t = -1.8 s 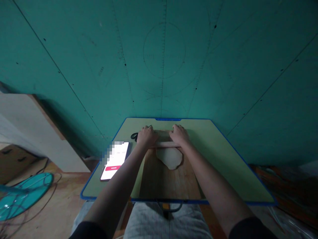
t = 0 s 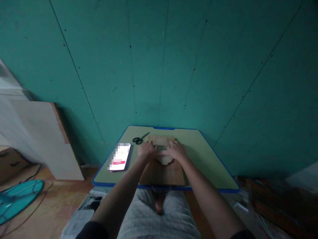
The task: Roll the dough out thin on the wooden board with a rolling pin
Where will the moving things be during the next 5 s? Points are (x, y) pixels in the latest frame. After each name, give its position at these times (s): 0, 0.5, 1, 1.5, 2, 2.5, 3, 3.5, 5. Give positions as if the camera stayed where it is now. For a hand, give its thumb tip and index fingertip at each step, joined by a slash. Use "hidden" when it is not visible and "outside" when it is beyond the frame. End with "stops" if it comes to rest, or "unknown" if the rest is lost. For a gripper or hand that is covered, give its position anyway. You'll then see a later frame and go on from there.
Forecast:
left hand: (156, 146)/(151, 146) (155, 138)/(152, 141) (154, 137)/(153, 137) (152, 141)/(151, 141) (153, 150)/(151, 151) (153, 151)/(152, 153) (155, 147)/(153, 149) (156, 140)/(152, 142) (153, 146)/(151, 141)
right hand: (169, 147)/(169, 145) (169, 140)/(170, 139) (169, 138)/(170, 138) (169, 140)/(170, 141) (170, 147)/(171, 148) (171, 150)/(171, 153) (169, 146)/(170, 150) (169, 141)/(169, 144) (167, 144)/(175, 138)

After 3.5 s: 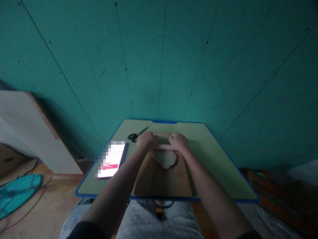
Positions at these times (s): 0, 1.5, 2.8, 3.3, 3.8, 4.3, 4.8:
wooden rolling pin: (163, 147) (162, 150) (163, 162) (162, 150) (163, 147) (162, 146) (163, 150)
left hand: (155, 136)/(151, 138) (151, 144)/(149, 138) (153, 164)/(151, 155) (152, 149)/(155, 144) (155, 135)/(151, 132) (153, 134)/(150, 132) (154, 144)/(151, 140)
right hand: (170, 138)/(170, 141) (168, 142)/(177, 133) (175, 166)/(175, 153) (170, 144)/(171, 139) unknown

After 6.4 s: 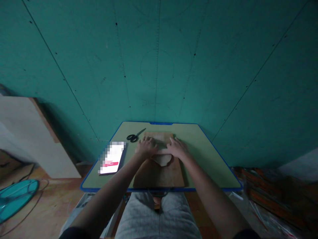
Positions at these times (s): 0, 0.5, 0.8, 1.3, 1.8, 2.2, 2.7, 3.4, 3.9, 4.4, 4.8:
left hand: (156, 145)/(154, 143) (152, 133)/(152, 134) (153, 132)/(151, 133) (150, 141)/(149, 140) (148, 144)/(149, 144) (148, 147)/(148, 146) unknown
right hand: (168, 144)/(169, 139) (169, 135)/(169, 135) (168, 135)/(170, 133) (171, 139)/(171, 139) (172, 144)/(171, 146) (173, 146)/(172, 148) (173, 148)/(172, 151) (170, 141)/(171, 144) (168, 136)/(170, 139) (167, 136)/(169, 139) (168, 138)/(175, 138)

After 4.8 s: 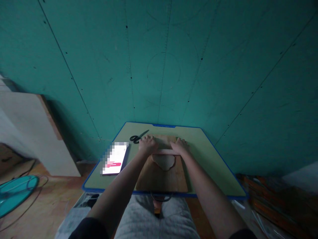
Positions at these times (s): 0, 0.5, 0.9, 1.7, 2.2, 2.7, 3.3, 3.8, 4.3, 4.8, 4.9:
wooden rolling pin: (163, 151) (164, 154) (164, 159) (162, 158) (161, 153) (162, 152) (163, 160) (178, 163) (195, 163) (198, 160) (198, 160)
left hand: (154, 141)/(152, 139) (156, 150)/(156, 149) (158, 154)/(155, 150) (158, 153)/(155, 152) (157, 146)/(154, 144) (158, 144)/(154, 142) (159, 157)/(155, 157) (161, 147)/(161, 153) (168, 164)/(166, 158) (171, 165)/(172, 154) (170, 164)/(169, 154)
right hand: (171, 141)/(177, 141) (172, 150)/(173, 146) (174, 154)/(175, 148) (171, 156)/(170, 155) (169, 146)/(171, 143) (173, 142)/(173, 145) (172, 155)/(174, 156) (188, 165)/(190, 173) (206, 163)/(205, 178) (210, 162)/(204, 176) (210, 163)/(205, 177)

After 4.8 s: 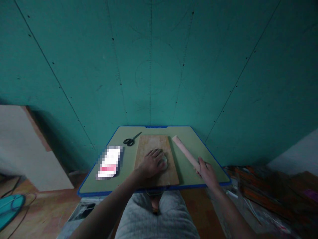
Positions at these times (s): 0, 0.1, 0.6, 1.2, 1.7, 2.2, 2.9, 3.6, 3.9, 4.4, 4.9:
wooden rolling pin: (189, 156) (188, 156) (187, 161) (187, 161) (187, 161) (186, 161) (187, 161) (191, 159) (193, 157) stops
left hand: (165, 163)/(165, 153) (164, 162)/(162, 153) (164, 167)/(167, 159) (159, 164)/(162, 157) (162, 159)/(160, 152) (149, 145)/(147, 152) (170, 160)/(166, 156) (161, 168)/(161, 155) (163, 161)/(159, 152) (164, 161)/(158, 152) (158, 170)/(159, 157)

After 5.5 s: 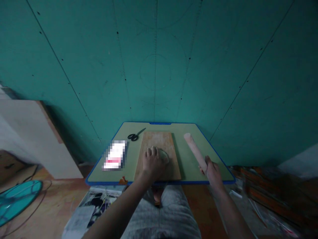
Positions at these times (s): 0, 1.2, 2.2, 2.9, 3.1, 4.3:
wooden rolling pin: (197, 155) (195, 156) (164, 159) (159, 156) (160, 153) (160, 151)
left hand: (164, 158)/(158, 151) (169, 160)/(164, 152) (145, 143)/(144, 147) (151, 144)/(148, 145) (151, 141)/(148, 142) (151, 140)/(147, 142)
right hand: (205, 154)/(200, 167) (204, 155)/(201, 168) (173, 153)/(174, 162) (167, 146)/(170, 145) (168, 142)/(171, 141) (170, 139)/(169, 141)

